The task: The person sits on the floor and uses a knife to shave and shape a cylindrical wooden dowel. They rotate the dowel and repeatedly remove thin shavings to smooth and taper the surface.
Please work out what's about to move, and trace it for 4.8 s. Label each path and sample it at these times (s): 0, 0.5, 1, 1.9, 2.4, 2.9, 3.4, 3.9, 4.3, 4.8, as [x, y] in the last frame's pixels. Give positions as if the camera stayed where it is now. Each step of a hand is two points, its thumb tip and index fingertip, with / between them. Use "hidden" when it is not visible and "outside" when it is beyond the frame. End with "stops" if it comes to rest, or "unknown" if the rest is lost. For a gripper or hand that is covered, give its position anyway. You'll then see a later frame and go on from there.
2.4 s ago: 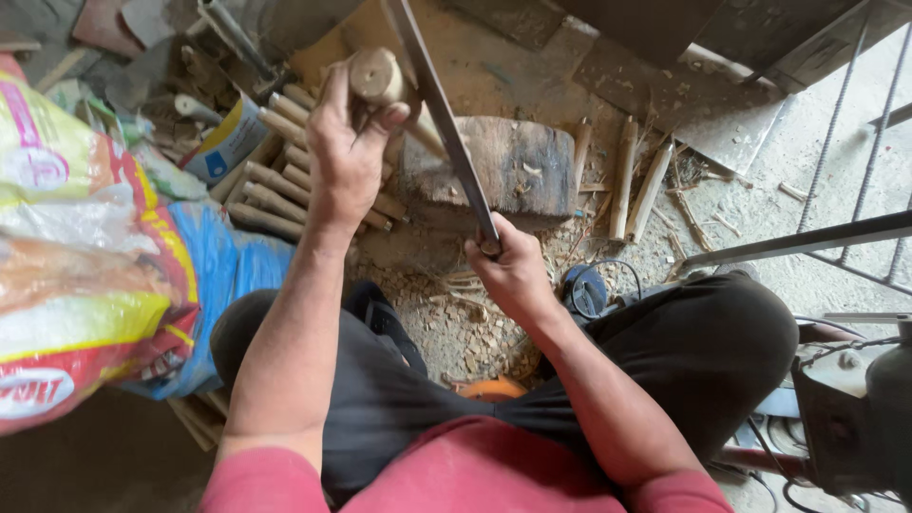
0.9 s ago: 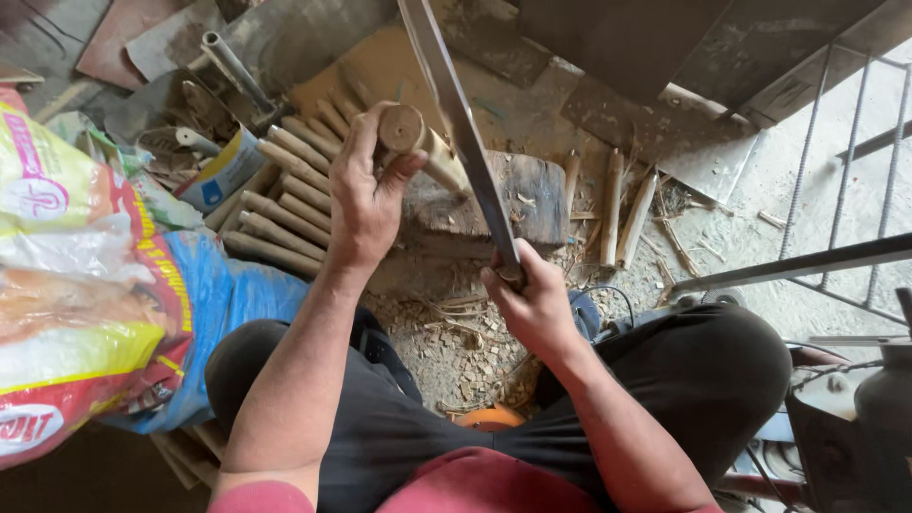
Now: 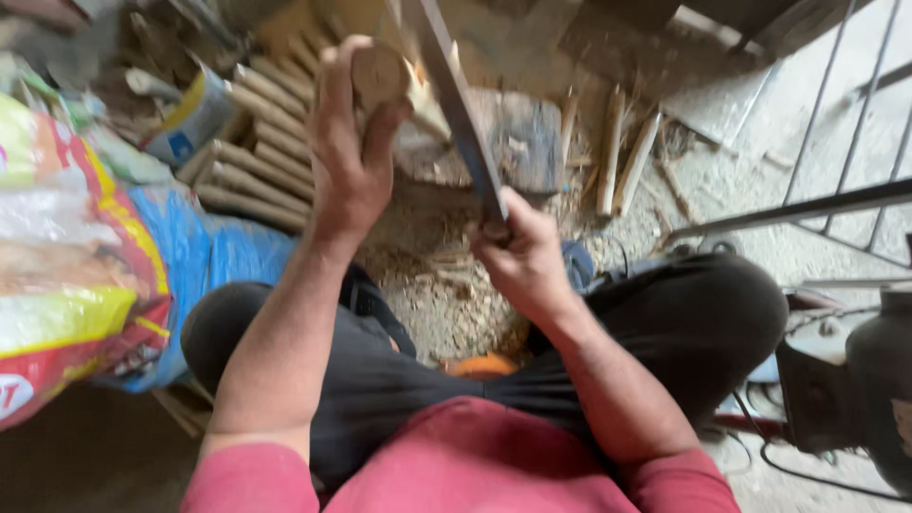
wooden dowel with metal ferrule: [405, 95] [407, 95] [394, 92] [412, 90] [416, 88] [405, 102] [404, 73] [395, 84] [389, 80] [403, 87]
long steel knife: [460, 114] [475, 107] [456, 119] [475, 110] [517, 111] [453, 116] [467, 112] [452, 117] [496, 108] [440, 106]
left hand: [403, 107]/[377, 57] [404, 112]/[368, 62] [412, 109]/[366, 65] [420, 104]/[391, 67] [427, 108]/[393, 72] [422, 96]/[395, 61] [408, 101]/[377, 70] [396, 97]/[361, 59] [364, 82]/[298, 8] [399, 102]/[338, 27]
right hand: [472, 235]/[484, 240] [483, 219]/[495, 227] [466, 227]/[465, 205] [475, 206]/[486, 206] [501, 205]/[510, 213] [465, 216]/[465, 209] [464, 214]/[465, 203] [482, 200]/[485, 191] [488, 213]/[485, 197] [456, 214]/[473, 224]

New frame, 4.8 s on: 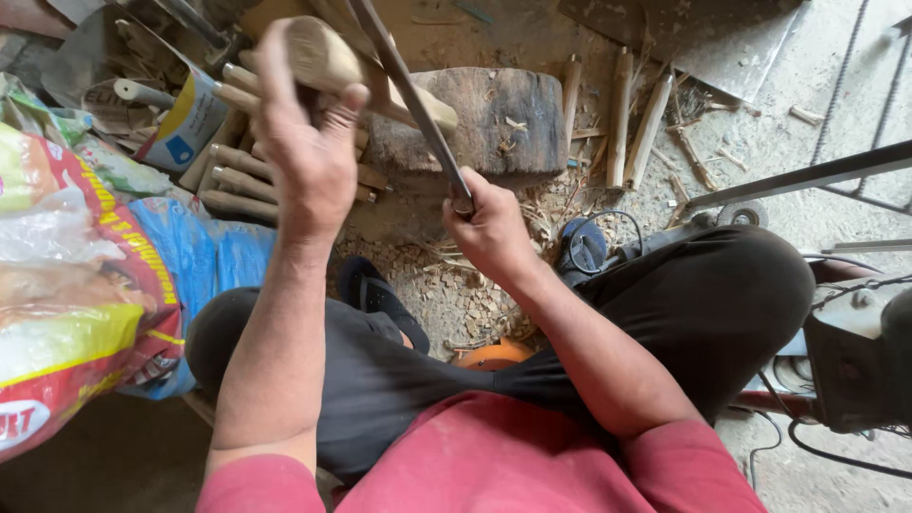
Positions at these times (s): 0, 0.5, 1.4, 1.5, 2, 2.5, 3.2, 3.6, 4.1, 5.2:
wooden dowel with metal ferrule: [368, 83] [360, 105] [368, 66] [375, 70] [377, 75] [376, 74] [383, 77] [407, 171] [371, 80] [365, 92]
long steel knife: [413, 97] [391, 102] [430, 85] [456, 92] [498, 84] [457, 92] [446, 103] [417, 113] [494, 77] [474, 89]
left hand: [366, 99]/[293, 29] [361, 72]/[300, 8] [383, 80]/[314, 27] [383, 80]/[317, 30] [381, 81]/[311, 21] [382, 82]/[307, 26] [341, 97]/[344, 36] [402, 133]/[417, 128] [365, 86]/[344, 29] [349, 86]/[321, 43]
right hand: [443, 205]/[459, 214] [443, 212]/[455, 212] [463, 196]/[462, 188] [475, 189]/[487, 196] [477, 178]/[485, 189] [472, 177]/[487, 187] [472, 197]/[477, 188] [473, 205]/[484, 206] [499, 210]/[511, 222] [469, 210]/[484, 223]

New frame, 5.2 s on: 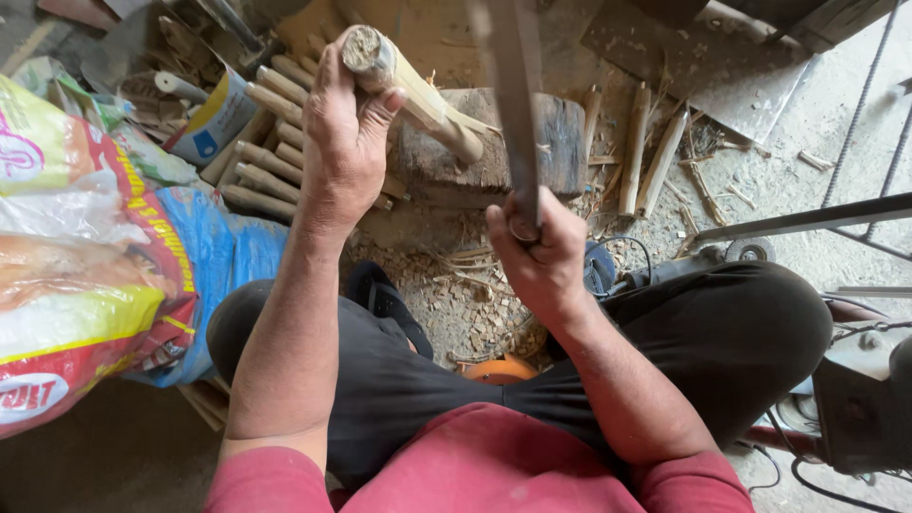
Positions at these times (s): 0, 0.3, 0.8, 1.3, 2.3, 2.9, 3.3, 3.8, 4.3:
wooden dowel with metal ferrule: [413, 97] [400, 95] [399, 80] [400, 83] [410, 84] [395, 99] [408, 107] [421, 107] [424, 99]
long steel knife: [514, 103] [443, 103] [466, 112] [466, 115] [502, 117] [449, 122] [466, 112] [456, 119] [464, 121]
left hand: [400, 90]/[377, 48] [401, 76]/[376, 36] [404, 75]/[375, 43] [384, 74]/[367, 71] [369, 78]/[318, 29] [390, 93]/[345, 36] [393, 97]/[359, 38] [431, 122]/[392, 56] [420, 115]/[381, 66]
right hand: [498, 217]/[512, 230] [474, 217]/[482, 220] [488, 220]/[493, 226] [484, 225]/[491, 222] [500, 224]/[495, 203] [470, 224]/[476, 217] [482, 220]/[496, 226] [475, 229]/[488, 236] [479, 218]/[487, 220]

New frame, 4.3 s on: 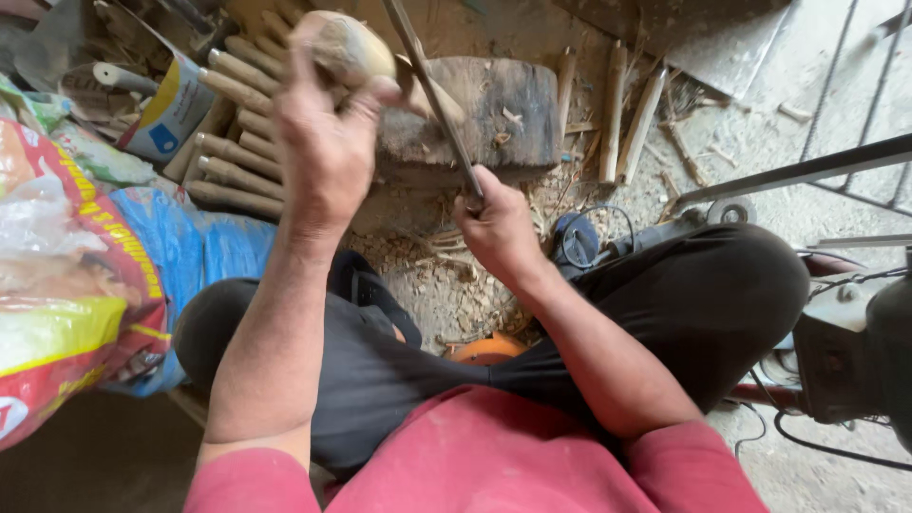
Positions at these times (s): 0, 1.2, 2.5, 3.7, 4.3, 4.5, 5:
wooden dowel with metal ferrule: [385, 74] [389, 110] [352, 39] [364, 65] [360, 58] [347, 90] [360, 70]
long steel knife: [433, 97] [448, 117] [498, 84] [441, 94] [501, 79] [398, 94] [439, 97]
left hand: [382, 93]/[333, 39] [389, 83]/[350, 33] [361, 61]/[348, 16] [371, 87]/[325, 41] [368, 87]/[321, 37] [355, 63]/[303, 0] [361, 85]/[296, 34]
right hand: [457, 200]/[464, 202] [469, 215]/[465, 179] [495, 217]/[507, 223] [465, 218]/[487, 226] [468, 180]/[482, 192] [432, 200]/[425, 174] [455, 198]/[462, 200]

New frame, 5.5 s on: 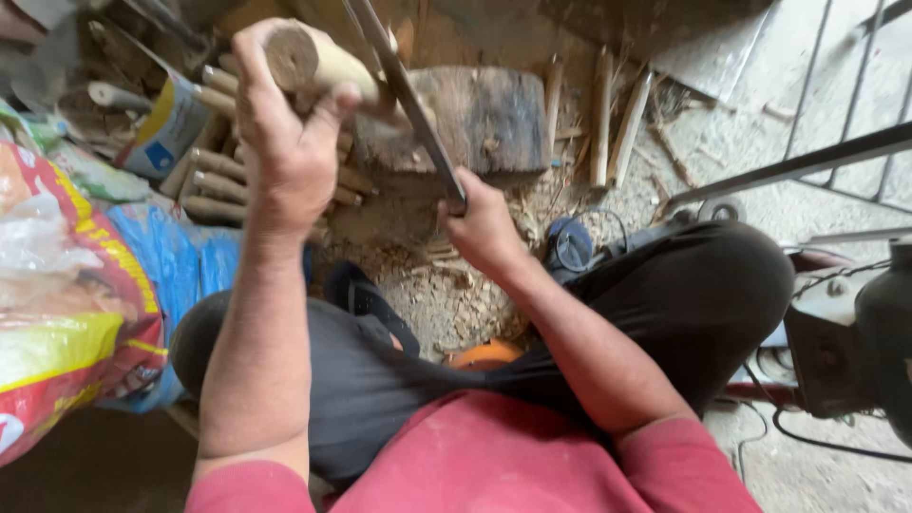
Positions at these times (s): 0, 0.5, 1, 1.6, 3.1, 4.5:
wooden dowel with metal ferrule: [345, 80] [358, 74] [370, 51] [369, 64] [368, 62] [362, 79]
long steel knife: [409, 100] [467, 95] [472, 87] [470, 105] [440, 100] [428, 88]
left hand: [374, 87]/[313, 35] [367, 78]/[300, 23] [362, 77]/[282, 13] [370, 76]/[279, 16] [375, 68]/[315, 9] [369, 100]/[318, 46]
right hand: [441, 204]/[441, 192] [466, 184]/[479, 196] [464, 177]/[484, 192] [467, 182]/[479, 194] [459, 189]/[456, 166] [453, 207]/[465, 209]

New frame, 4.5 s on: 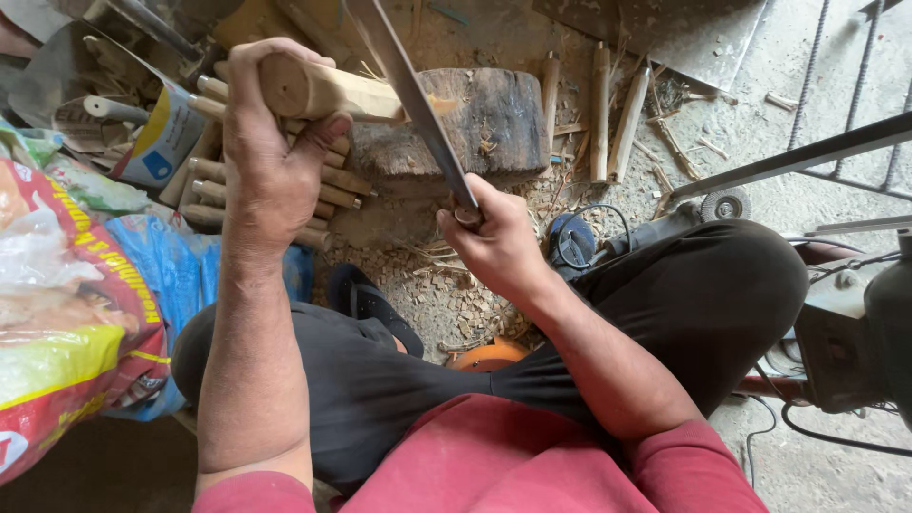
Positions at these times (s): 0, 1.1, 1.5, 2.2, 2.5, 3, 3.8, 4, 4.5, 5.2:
wooden dowel with metal ferrule: [348, 95] [350, 108] [350, 113] [349, 124] [364, 128] [396, 170] [354, 83] [356, 101] [333, 111] [342, 99]
long steel knife: [415, 100] [471, 110] [415, 128] [407, 130] [413, 128] [379, 104] [416, 89] [433, 95] [399, 108] [467, 106]
left hand: [356, 115]/[302, 66] [362, 115]/[297, 76] [367, 126]/[289, 76] [376, 124]/[308, 80] [334, 151]/[321, 93] [362, 107]/[382, 107] [332, 81]/[297, 21] [341, 107]/[301, 49] [323, 92]/[279, 54] [325, 98]/[272, 47]
right hand: [445, 216]/[458, 217] [462, 208]/[473, 215] [449, 217]/[466, 226] [442, 212]/[438, 193] [446, 220]/[440, 208] [465, 222]/[473, 219] [452, 230]/[471, 236] [453, 228]/[474, 238] [443, 226]/[462, 239] [454, 196]/[460, 207]

